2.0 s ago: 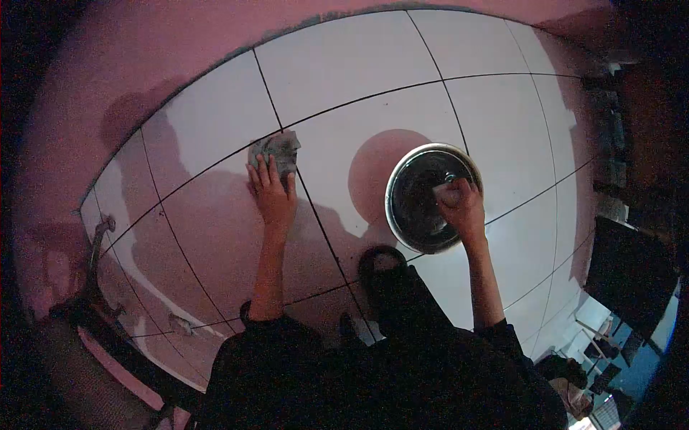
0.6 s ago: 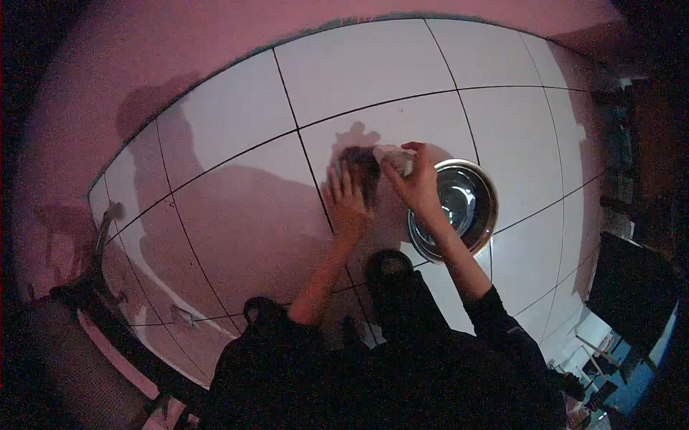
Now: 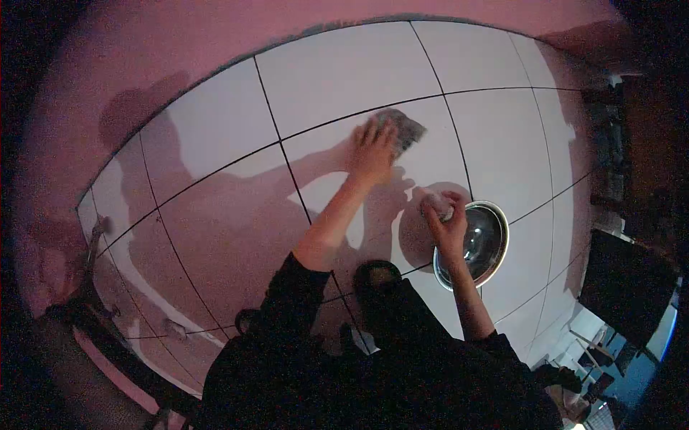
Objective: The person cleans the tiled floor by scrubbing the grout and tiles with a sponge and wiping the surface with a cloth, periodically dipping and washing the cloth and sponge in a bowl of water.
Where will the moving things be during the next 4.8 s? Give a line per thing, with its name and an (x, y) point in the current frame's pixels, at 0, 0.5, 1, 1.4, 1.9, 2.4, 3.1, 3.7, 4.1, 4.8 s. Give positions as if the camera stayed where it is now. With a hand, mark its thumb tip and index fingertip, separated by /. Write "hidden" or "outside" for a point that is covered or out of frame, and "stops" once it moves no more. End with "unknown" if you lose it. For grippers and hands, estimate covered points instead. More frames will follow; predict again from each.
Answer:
grey cleaning cloth: (396, 133) (392, 168) (351, 198) (351, 199) (351, 198) (351, 198) (351, 199) hidden hidden hidden
pale scrubbing sponge: (437, 205) (432, 146) (401, 125) (408, 121) (399, 122) (399, 127) (439, 105) (418, 112) (442, 104) (432, 108)
left hand: (392, 151)/(394, 126) (392, 188)/(390, 160) (349, 219)/(346, 194) stops
right hand: (426, 203)/(443, 193) (425, 145)/(441, 137) (394, 126)/(404, 114) (396, 128)/(406, 114) (392, 121)/(404, 108) (392, 129)/(403, 112) (427, 106)/(444, 95) (419, 109)/(433, 98) (431, 103)/(444, 96) (427, 107)/(440, 95)

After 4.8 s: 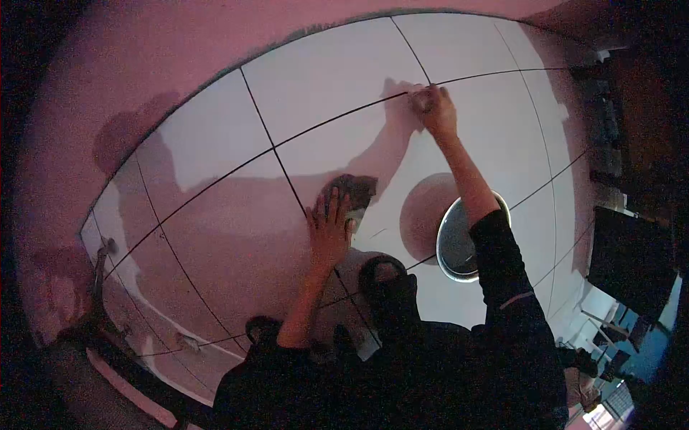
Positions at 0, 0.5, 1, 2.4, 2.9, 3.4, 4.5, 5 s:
pale scrubbing sponge: (421, 100) (400, 109) (397, 106) (370, 110) (357, 117) (336, 128) (289, 156) (315, 141)
right hand: (415, 99)/(427, 86) (398, 107)/(412, 93) (384, 105)/(399, 88) (360, 119)/(374, 98) (348, 121)/(359, 99) (330, 132)/(336, 113) (289, 162)/(287, 139) (312, 147)/(308, 126)

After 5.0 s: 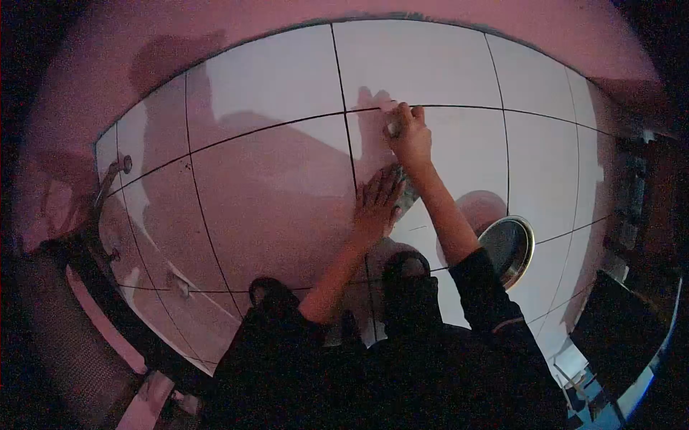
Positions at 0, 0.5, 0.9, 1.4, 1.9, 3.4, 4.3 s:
grey cleaning cloth: (396, 190) (397, 196) (385, 182) (378, 189) stops
pale scrubbing sponge: (392, 120) (379, 138) (442, 165) (445, 179) (445, 179) (445, 179) (464, 153)
left hand: (399, 209)/(398, 179) (400, 208)/(400, 178) (377, 197)/(372, 169) (209, 222)/(201, 194) (210, 316)/(201, 300) (260, 365)/(252, 347) (259, 407)/(252, 392)
right hand: (387, 126)/(392, 104) (383, 142)/(378, 117) (438, 173)/(455, 157) (558, 418)/(533, 421) outside (507, 234)/(508, 224) (452, 159)/(454, 151)

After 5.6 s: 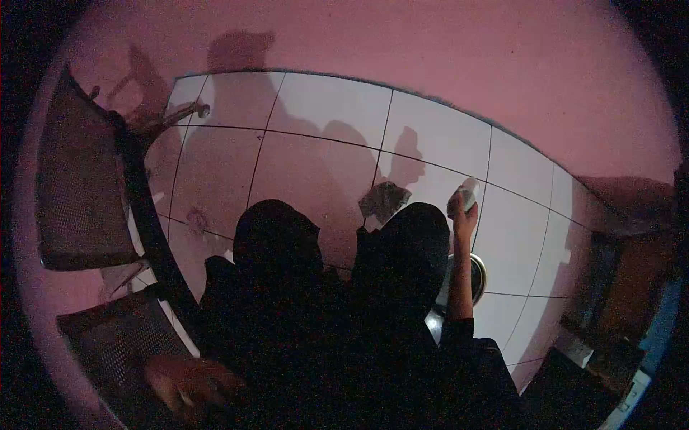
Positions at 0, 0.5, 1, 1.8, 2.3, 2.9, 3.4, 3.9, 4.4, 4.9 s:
pale scrubbing sponge: (464, 197) (448, 188) (454, 197) (454, 195) (450, 196) (425, 188) (415, 190) (412, 204) (399, 204) (389, 189)
left hand: (221, 408)/(229, 401) (227, 358)/(227, 340) (155, 372)/(142, 354) (229, 279)/(208, 224) (255, 334)/(238, 300) (137, 323)/(131, 310) (152, 313)/(153, 304) (186, 234)/(197, 233) (196, 263)/(187, 250) (253, 233)/(247, 219)
right hand: (460, 193)/(461, 194) (439, 186)/(449, 192) (445, 197)/(454, 203) (446, 192)/(450, 194) (442, 199)/(443, 198) (418, 189)/(423, 191) (408, 193)/(416, 192) (407, 210)/(419, 205) (395, 212)/(408, 204) (385, 193)/(395, 188)

